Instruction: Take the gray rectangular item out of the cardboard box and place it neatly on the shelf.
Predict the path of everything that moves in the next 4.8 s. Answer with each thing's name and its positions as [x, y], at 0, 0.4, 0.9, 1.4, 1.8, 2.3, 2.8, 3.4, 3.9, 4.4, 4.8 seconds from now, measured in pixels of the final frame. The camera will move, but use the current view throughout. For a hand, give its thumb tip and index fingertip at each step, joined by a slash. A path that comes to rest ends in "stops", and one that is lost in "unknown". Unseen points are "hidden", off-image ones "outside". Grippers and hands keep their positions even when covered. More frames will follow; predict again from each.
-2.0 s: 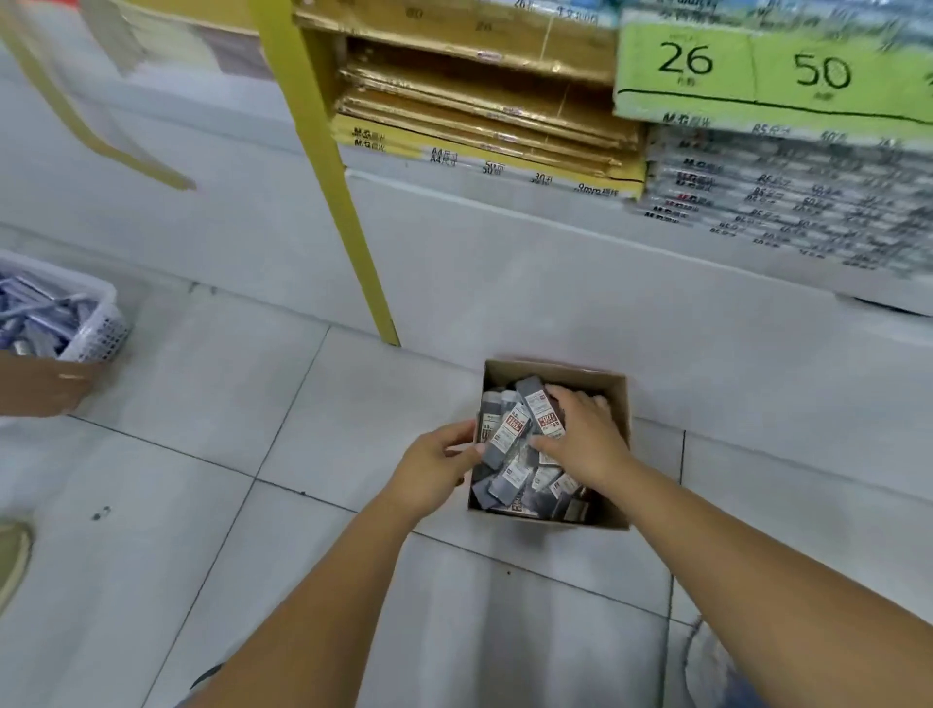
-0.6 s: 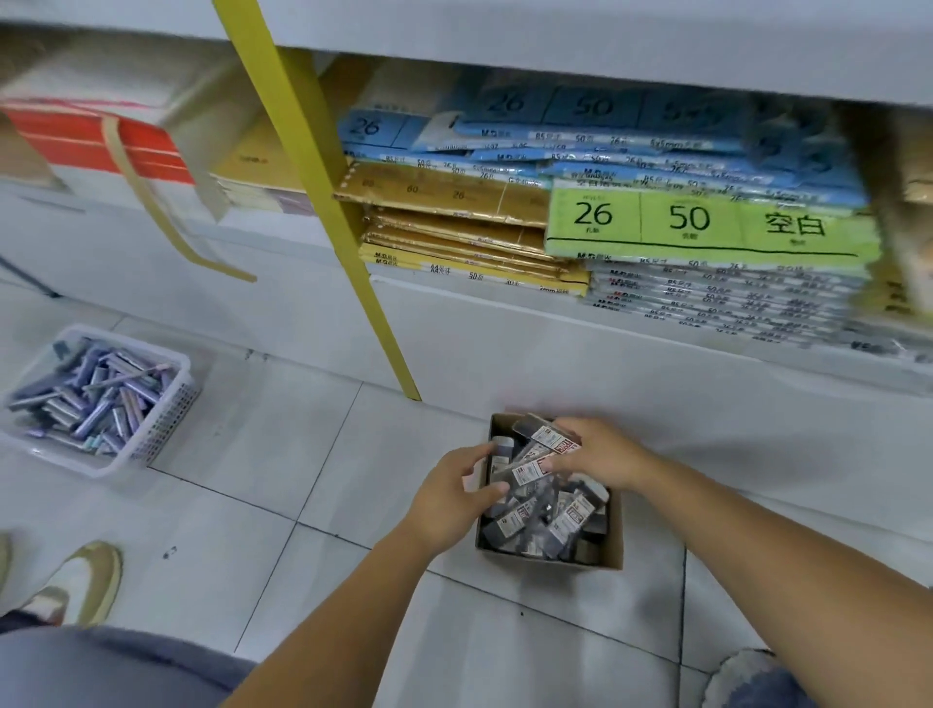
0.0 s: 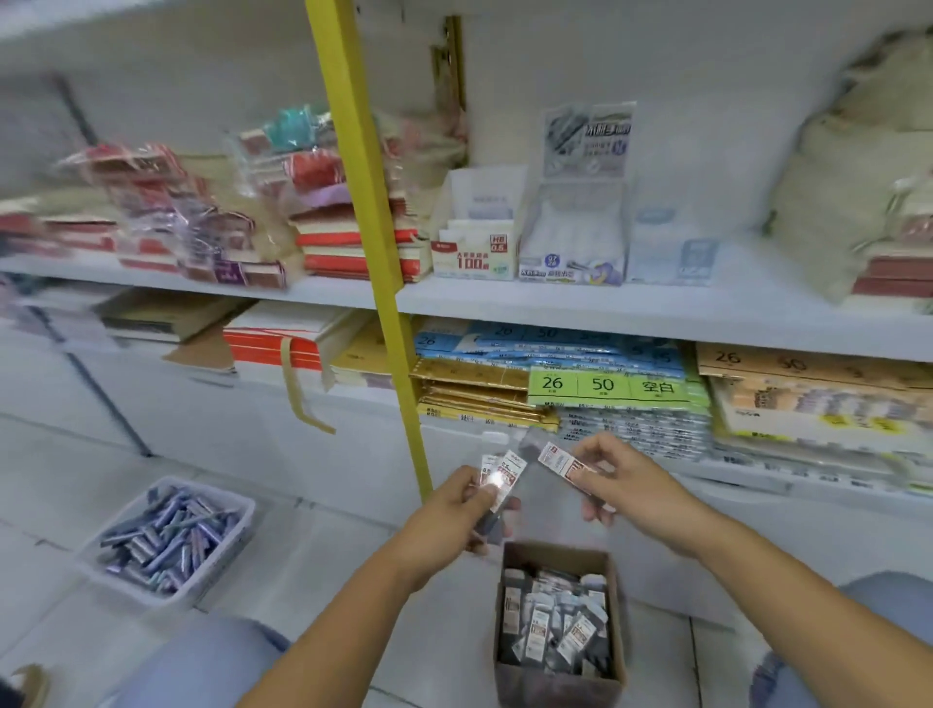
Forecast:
gray pencil lead case: [561, 463] [541, 385] [478, 148] [449, 189] [445, 198] [445, 198] hidden hidden hidden hidden hidden
gray pencil lead case: [503, 479] [481, 380] [430, 267] [423, 258] [422, 251] [464, 147] [460, 204] hidden hidden hidden hidden
gray pencil lead case: [490, 466] [462, 373] [413, 266] [410, 261] [408, 253] [407, 262] [410, 261] [438, 216] [455, 189] [464, 206] [464, 206]
left hand: [492, 484]/[502, 480] [472, 390]/[481, 370] [424, 274]/[430, 260] [421, 268]/[427, 258] [419, 261]/[426, 249] [408, 254]/[418, 247] [410, 255]/[420, 247] [438, 246]/[446, 237] [469, 274]/[458, 235] [474, 279]/[463, 235] [507, 450]/[505, 413]
right hand: [571, 470]/[570, 464] [540, 383]/[553, 361] [502, 136]/[514, 116] [459, 179]/[457, 158] [456, 165]/[454, 152] [480, 131]/[478, 104] [467, 193]/[461, 176] [447, 181]/[437, 166] [463, 171]/[455, 157] [477, 170]/[469, 146] [563, 392]/[548, 387]

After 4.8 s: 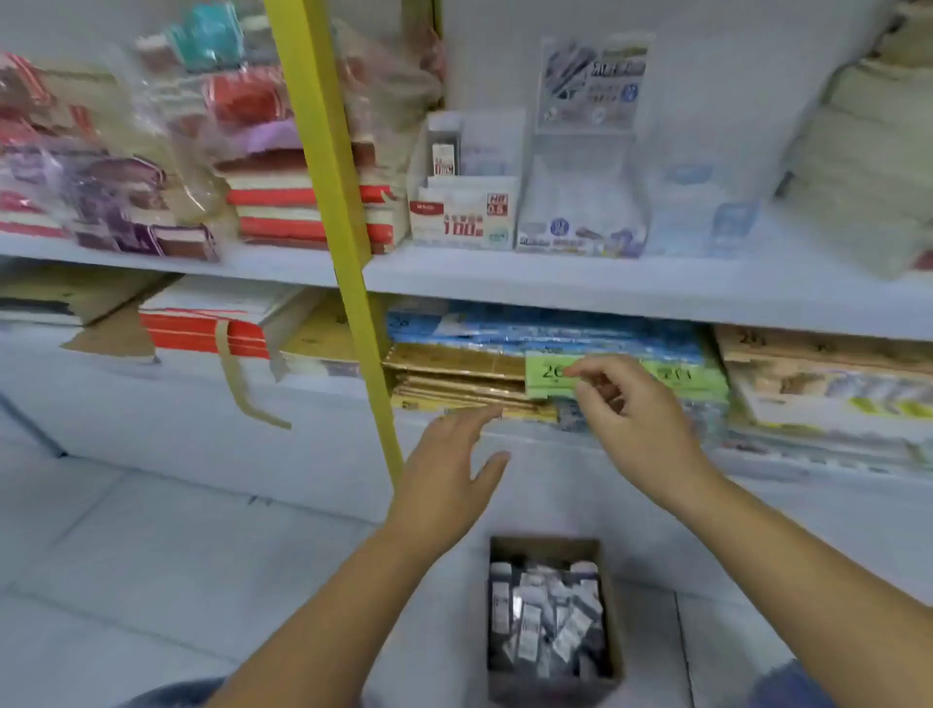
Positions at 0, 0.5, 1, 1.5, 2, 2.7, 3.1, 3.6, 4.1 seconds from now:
gray pencil lead case: hidden hidden hidden hidden [527, 645] [548, 596] [567, 533] [565, 369] [479, 293]
gray pencil lead case: hidden hidden hidden hidden [563, 686] [589, 632] [603, 570] [583, 420] [473, 356]
gray pencil lead case: hidden hidden hidden hidden [526, 619] [535, 570] [537, 498] [540, 347] [436, 292]
left hand: [505, 450]/[500, 405] [492, 655]/[465, 616] [496, 647]/[492, 613] [495, 647]/[493, 611] [495, 649]/[494, 611] [511, 605]/[494, 565] [571, 538]/[568, 520] [587, 403]/[595, 386] [482, 341]/[479, 314]
right hand: [576, 382]/[561, 378] [558, 627]/[548, 583] [529, 630]/[542, 563] [531, 635]/[530, 585] [516, 634]/[518, 587] [535, 568]/[542, 561] [539, 495]/[542, 472] [545, 297]/[556, 281] [501, 259]/[494, 252]

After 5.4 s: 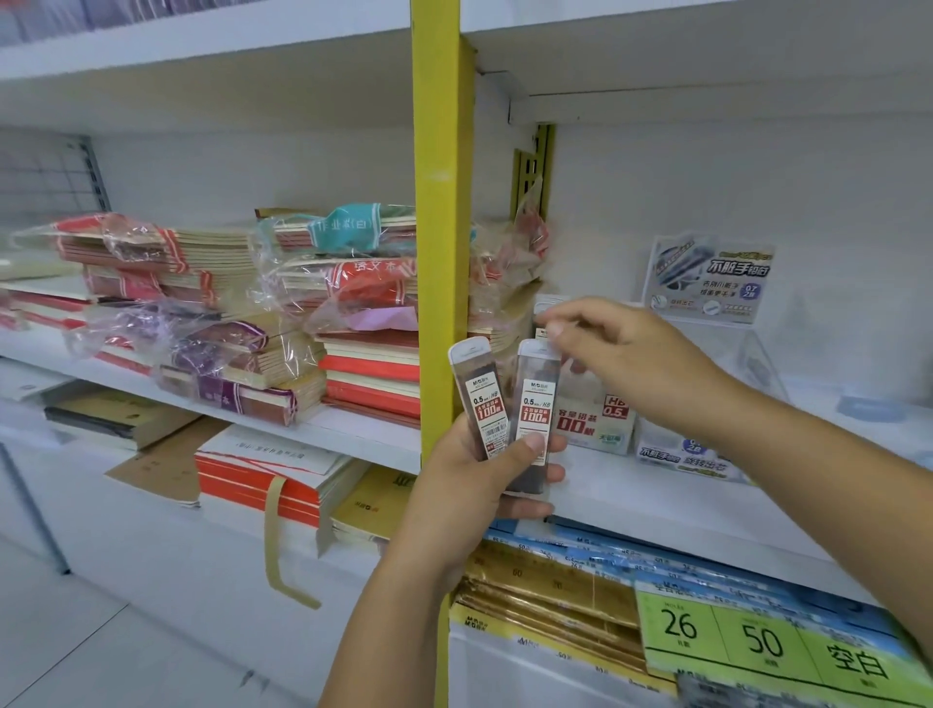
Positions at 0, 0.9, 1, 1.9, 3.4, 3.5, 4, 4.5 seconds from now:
gray pencil lead case: [535, 413] [587, 323] [587, 339] [589, 345] hidden hidden hidden hidden
gray pencil lead case: [483, 401] [521, 414] [522, 413] [624, 289] hidden hidden hidden hidden
left hand: [537, 429]/[537, 401] [531, 423]/[535, 401] [532, 422]/[536, 399] [585, 425]/[569, 354] outside outside outside outside
right hand: [542, 328]/[528, 328] [585, 302]/[589, 279] [587, 314]/[589, 294] [637, 262]/[641, 241] outside outside outside outside

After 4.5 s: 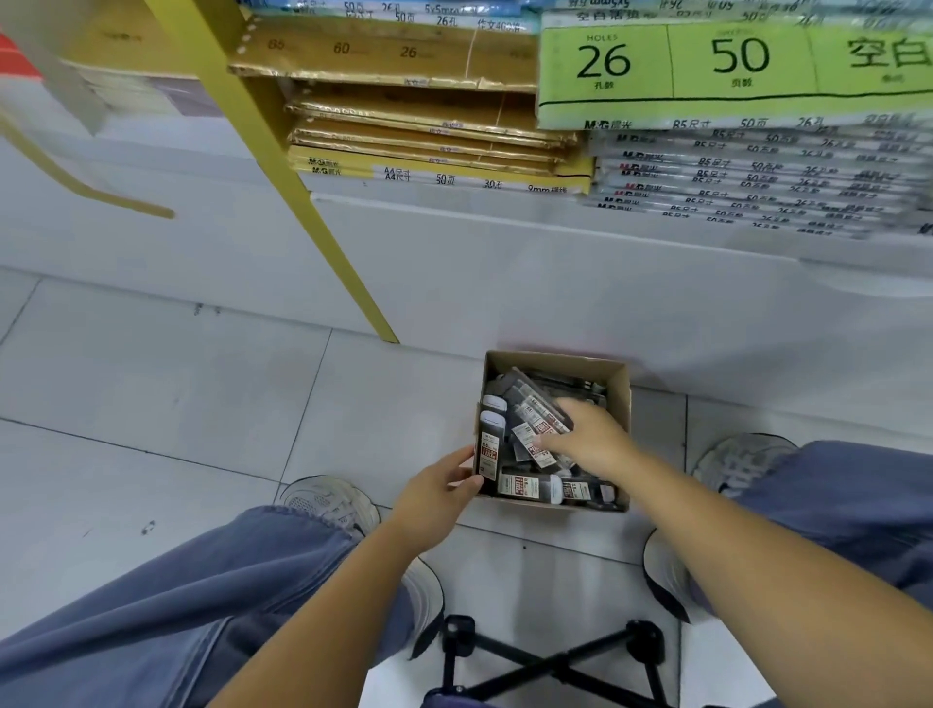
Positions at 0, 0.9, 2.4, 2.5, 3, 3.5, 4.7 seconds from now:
gray pencil lead case: [536, 445] [583, 321] hidden hidden hidden hidden hidden
gray pencil lead case: hidden [586, 277] outside outside hidden hidden hidden
gray pencil lead case: hidden [566, 253] outside outside outside outside hidden
gray pencil lead case: hidden [561, 234] outside outside outside hidden hidden
left hand: [479, 472]/[482, 439] [532, 284]/[509, 236] outside outside outside outside unknown
right hand: [532, 441]/[539, 425] [589, 338]/[578, 231] unknown

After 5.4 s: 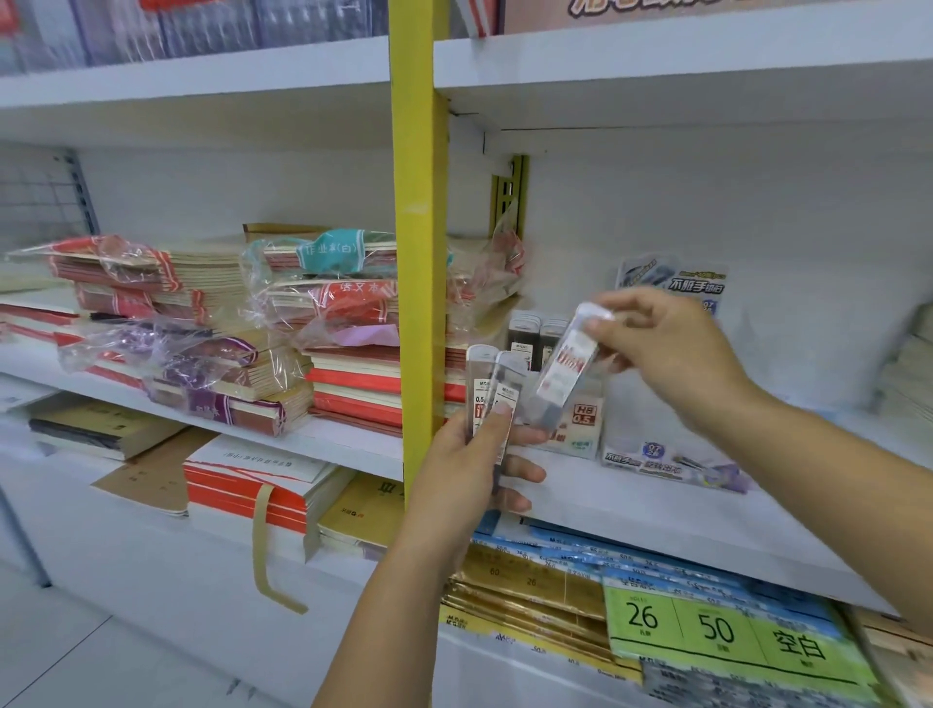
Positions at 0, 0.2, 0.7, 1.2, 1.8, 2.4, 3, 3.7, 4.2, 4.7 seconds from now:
gray pencil lead case: [567, 366] [601, 307] [589, 355] [588, 333] hidden hidden hidden hidden hidden hidden
gray pencil lead case: [503, 403] [495, 400] [500, 416] [528, 418] [588, 343] [587, 364] hidden hidden hidden hidden
gray pencil lead case: [480, 393] [473, 392] [473, 408] [502, 406] [499, 407] [534, 400] [593, 334] [588, 350] stops
left hand: [505, 400]/[520, 401] [495, 397]/[511, 402] [499, 410]/[507, 400] [528, 416]/[538, 405] [505, 410]/[521, 397] [537, 401]/[555, 399] [570, 415]/[555, 363] [568, 425]/[556, 370] outside/[596, 669] outside
right hand: [583, 319]/[585, 305] [608, 271]/[610, 260] [585, 333]/[592, 322] [541, 382]/[535, 359] [596, 314]/[591, 294] [580, 328]/[564, 313] [600, 305]/[591, 291] [612, 327]/[600, 310] [678, 703]/[659, 696] outside

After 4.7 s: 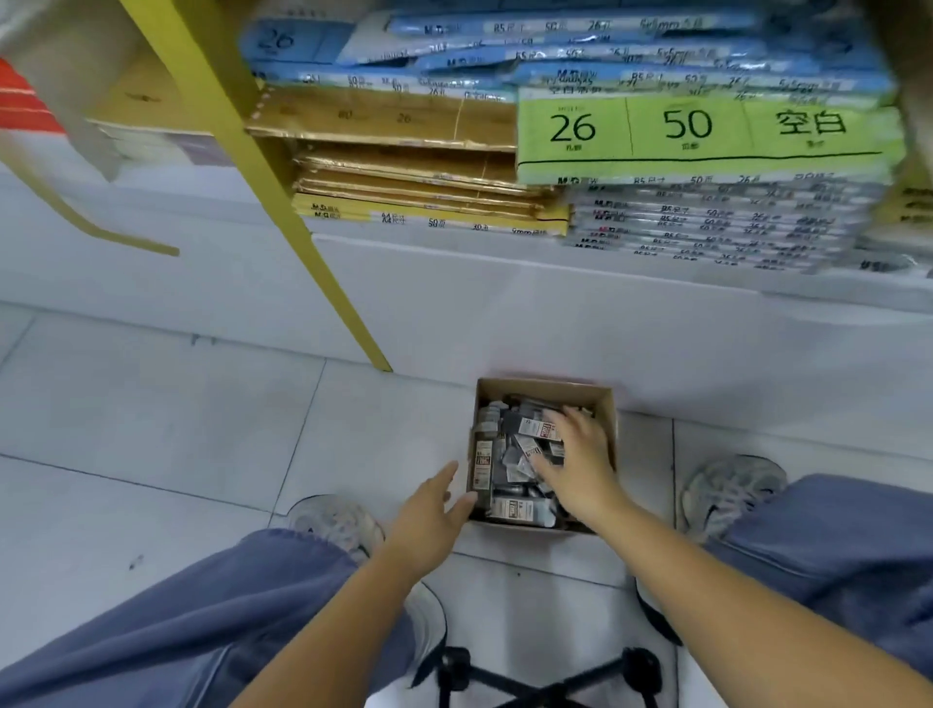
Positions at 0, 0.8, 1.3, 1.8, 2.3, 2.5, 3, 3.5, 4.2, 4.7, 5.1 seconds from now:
gray pencil lead case: hidden hidden [523, 443] [527, 434] [613, 313] [617, 125] hidden hidden outside hidden hidden
gray pencil lead case: hidden hidden hidden [517, 408] [575, 254] [558, 104] outside outside outside hidden hidden
bunch of gray pencil lead cases: hidden hidden hidden [513, 394] [557, 228] [529, 71] outside outside outside hidden outside
left hand: [473, 491]/[454, 458] [472, 486]/[484, 456] [473, 485]/[480, 455] [515, 425]/[504, 384] [536, 324]/[463, 266] [557, 237]/[555, 154] outside outside outside unknown
right hand: [532, 453]/[546, 411] [515, 452]/[528, 400] [505, 452]/[530, 426] [497, 466]/[516, 404] [623, 307]/[611, 181] [621, 113]/outside outside unknown

